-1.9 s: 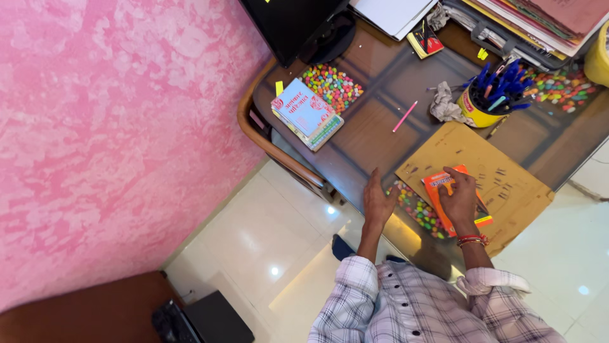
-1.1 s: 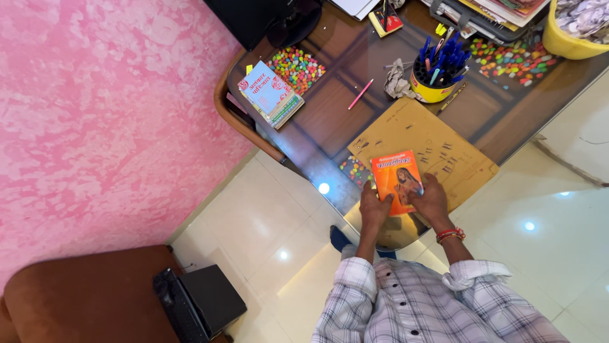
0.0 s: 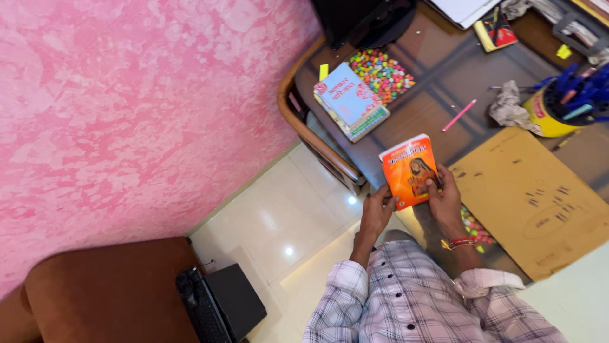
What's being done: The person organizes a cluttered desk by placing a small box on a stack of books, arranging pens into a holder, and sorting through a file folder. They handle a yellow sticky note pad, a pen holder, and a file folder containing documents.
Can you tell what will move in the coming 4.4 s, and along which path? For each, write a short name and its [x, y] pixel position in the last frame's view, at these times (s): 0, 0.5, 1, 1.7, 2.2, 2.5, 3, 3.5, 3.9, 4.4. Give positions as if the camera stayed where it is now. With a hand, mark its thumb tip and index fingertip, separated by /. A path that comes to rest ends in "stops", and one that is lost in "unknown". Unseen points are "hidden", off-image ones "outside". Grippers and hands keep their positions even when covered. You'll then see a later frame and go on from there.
orange book: [411, 171] [376, 99] [365, 87] [350, 93] stops
left hand: [397, 197]/[394, 183] [363, 118]/[350, 104] [356, 101]/[345, 93] [359, 117]/[351, 108] [406, 189]/[393, 169] [438, 229]/[423, 205] [520, 295]/[496, 267] [580, 264]/[555, 239] [568, 205]/[543, 186] [553, 142]/[552, 111]
right hand: [429, 181]/[436, 167] [394, 104]/[400, 85] [382, 84]/[385, 66] [405, 116]/[410, 95] [458, 205]/[465, 184] [499, 251]/[507, 227] [608, 317]/outside outside outside outside

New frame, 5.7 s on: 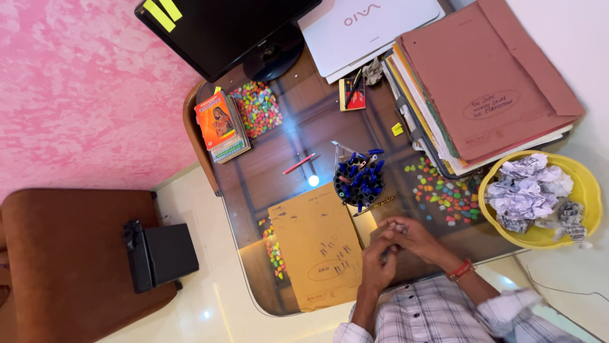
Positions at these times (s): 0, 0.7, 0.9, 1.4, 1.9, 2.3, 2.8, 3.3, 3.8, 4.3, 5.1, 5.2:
crumpled grey paper: [397, 232] [400, 136] [389, 180] [393, 187] [398, 194] [409, 215] [426, 247] [532, 216] [507, 219] hidden hidden hidden
yellow pen holder full of pens: [359, 181] [375, 155] [357, 184] [324, 176] stops
small yellow paper scrap: [397, 129] [397, 129] [397, 129] hidden hidden hidden hidden hidden hidden [536, 214] [550, 214] [550, 214]
left hand: [390, 248]/[394, 238] [367, 249]/[366, 240] [363, 221]/[335, 205] [345, 225]/[338, 208] [363, 223]/[357, 206] [376, 247]/[376, 228] [421, 250]/[421, 239] [501, 248]/[500, 215] [496, 251]/[490, 221] [390, 259]/[381, 244] [367, 252]/[348, 232] [368, 251]/[348, 231]
right hand: [387, 235]/[380, 226] [389, 140]/[380, 126] [377, 188]/[372, 176] [397, 140]/[398, 117] [397, 195]/[397, 192] [409, 223]/[413, 245] [425, 247]/[418, 235] [532, 228]/[531, 212] [520, 224]/[508, 217] [566, 231]/[546, 221] [400, 140]/[402, 132] [386, 119]/[392, 113]

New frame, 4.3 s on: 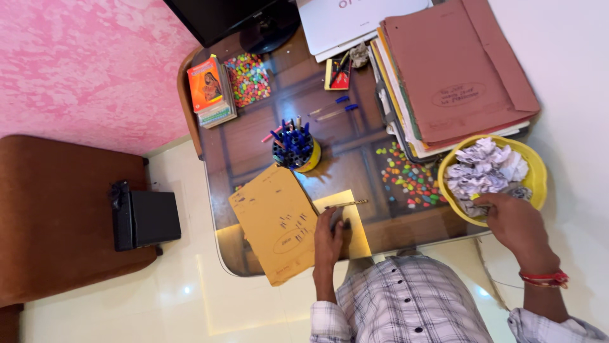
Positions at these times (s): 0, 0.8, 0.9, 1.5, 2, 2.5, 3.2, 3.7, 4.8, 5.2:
yellow-brown file folder: [279, 223] [290, 214] [290, 212] [287, 209] [253, 218] stops
sticky note pad with red and black cover: [338, 74] [338, 74] [338, 74] [346, 89] [332, 164] [323, 212] [266, 260] [203, 272] [124, 221] [122, 196]
black pen: [340, 68] [340, 68] [340, 68] [351, 80] [321, 131] stops
left hand: [339, 221]/[333, 207] [325, 219]/[310, 198] [325, 218]/[310, 197] [327, 218]/[312, 197] [323, 207]/[314, 178] [317, 217]/[316, 196] [276, 273]/[257, 232] [208, 255]/[218, 260] [137, 207]/[160, 203] [144, 198]/[152, 189]
right hand: [492, 209]/[478, 200] [368, 116]/[371, 110] [361, 97]/[368, 93] [344, 110]/[368, 80] [342, 184]/[354, 147] [340, 234]/[333, 188] [284, 253]/[275, 227] [223, 249]/[229, 224] [147, 219]/[151, 215] [145, 180]/[152, 183]

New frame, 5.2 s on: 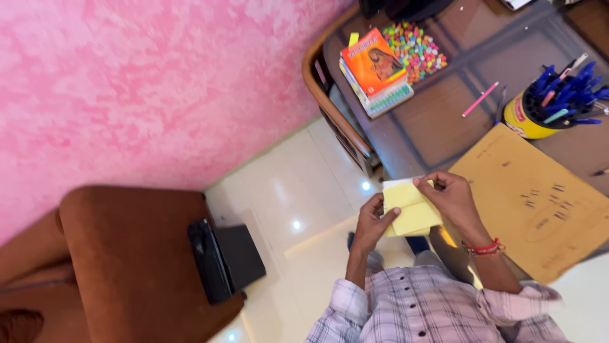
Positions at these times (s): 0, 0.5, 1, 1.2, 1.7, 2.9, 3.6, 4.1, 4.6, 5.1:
sticky note pad with red and black cover: [411, 207] [405, 189] [400, 163] [409, 162] [426, 155] [433, 155] [420, 152] [406, 132] [447, 92] [410, 60]
left hand: [399, 209]/[396, 197] [386, 167]/[395, 162] [383, 138]/[389, 141] [394, 132]/[405, 132] [415, 110]/[433, 120] [440, 134]/[447, 121] [419, 129]/[420, 115] [406, 114]/[408, 111] [376, 87]/[381, 80] [352, 56]/[357, 52]
right hand: [418, 182]/[419, 186] [424, 161]/[437, 150] [423, 163]/[417, 150] [436, 151]/[436, 139] [473, 132]/[473, 129] [453, 132]/[461, 113] [436, 142]/[438, 141] [410, 126]/[432, 102] [450, 80]/[465, 75] [416, 49]/[426, 36]

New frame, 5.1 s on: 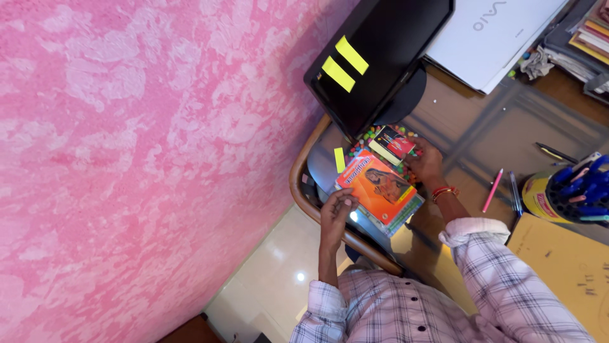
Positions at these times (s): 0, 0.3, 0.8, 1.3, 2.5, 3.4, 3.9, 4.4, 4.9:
yellow pen holder full of pens: [566, 193] [566, 193] [566, 193] [566, 193] [584, 225] [530, 229] stops
sticky note pad with red and black cover: [392, 145] [380, 144] [375, 155] stops
pink pen: [492, 191] [492, 191] [492, 191] [492, 191] [492, 191] [441, 285] [453, 244] [466, 244] [460, 251]
clear pen with blue cap: [515, 192] [515, 192] [515, 192] [511, 198] [477, 288] [473, 272] [545, 268] [562, 258] [538, 254]
left hand: [349, 200]/[351, 190] [348, 193]/[351, 185] [352, 195]/[355, 187] [410, 245]/[414, 237] [442, 290]/[444, 291] [458, 272]/[451, 252] [472, 252]/[469, 237] [487, 259]/[485, 245] [488, 251]/[491, 231]
right hand: [404, 154]/[410, 139] [390, 149]/[392, 133] [427, 167]/[424, 160] [495, 218]/[511, 201] [587, 241]/outside [485, 280]/[494, 267] [579, 289]/[593, 285] [587, 270]/[601, 261] [579, 275]/[590, 271]

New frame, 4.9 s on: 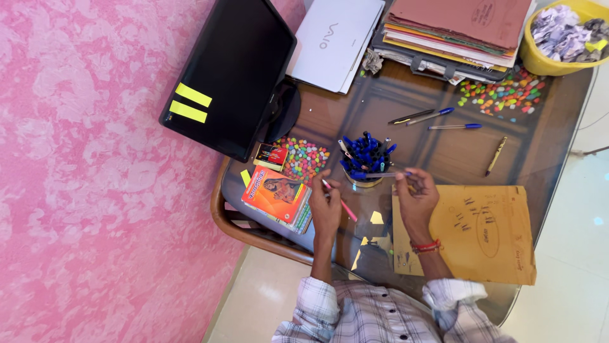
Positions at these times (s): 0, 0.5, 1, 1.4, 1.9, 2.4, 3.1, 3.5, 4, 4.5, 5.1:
pink pen: [340, 201] [349, 201] [365, 191] [343, 204] hidden hidden hidden hidden hidden hidden hidden
clear pen with blue cap: [381, 175] [360, 181] [385, 188] [368, 173] [371, 174] [374, 182] [376, 179] [371, 174] [369, 173] [369, 173] hidden
clear pen with blue cap: [431, 116] [431, 116] [431, 116] [431, 116] [431, 116] [431, 116] [431, 116] [431, 116] [434, 103] [398, 159] [416, 179]
clear pen with blue cap: [455, 127] [455, 127] [455, 127] [455, 127] [455, 127] [455, 127] [455, 127] [455, 127] [469, 110] [455, 147] [440, 190]
left hand: [334, 189]/[329, 171] [361, 178]/[345, 160] [378, 190]/[377, 180] [327, 167]/[336, 165] [333, 153]/[342, 151] [346, 149]/[354, 151] [362, 172]/[369, 162] [355, 174]/[367, 154] [359, 166]/[366, 153] [360, 169]/[366, 154] [335, 186]/[339, 175]
right hand: [398, 176]/[405, 169] [374, 203]/[370, 199] [384, 186]/[382, 175] [388, 177]/[388, 166] [381, 174]/[383, 164] [379, 185]/[379, 176] [377, 181]/[381, 173] [377, 175]/[378, 164] [436, 120]/[434, 102] [405, 178]/[408, 171] [436, 197]/[443, 202]

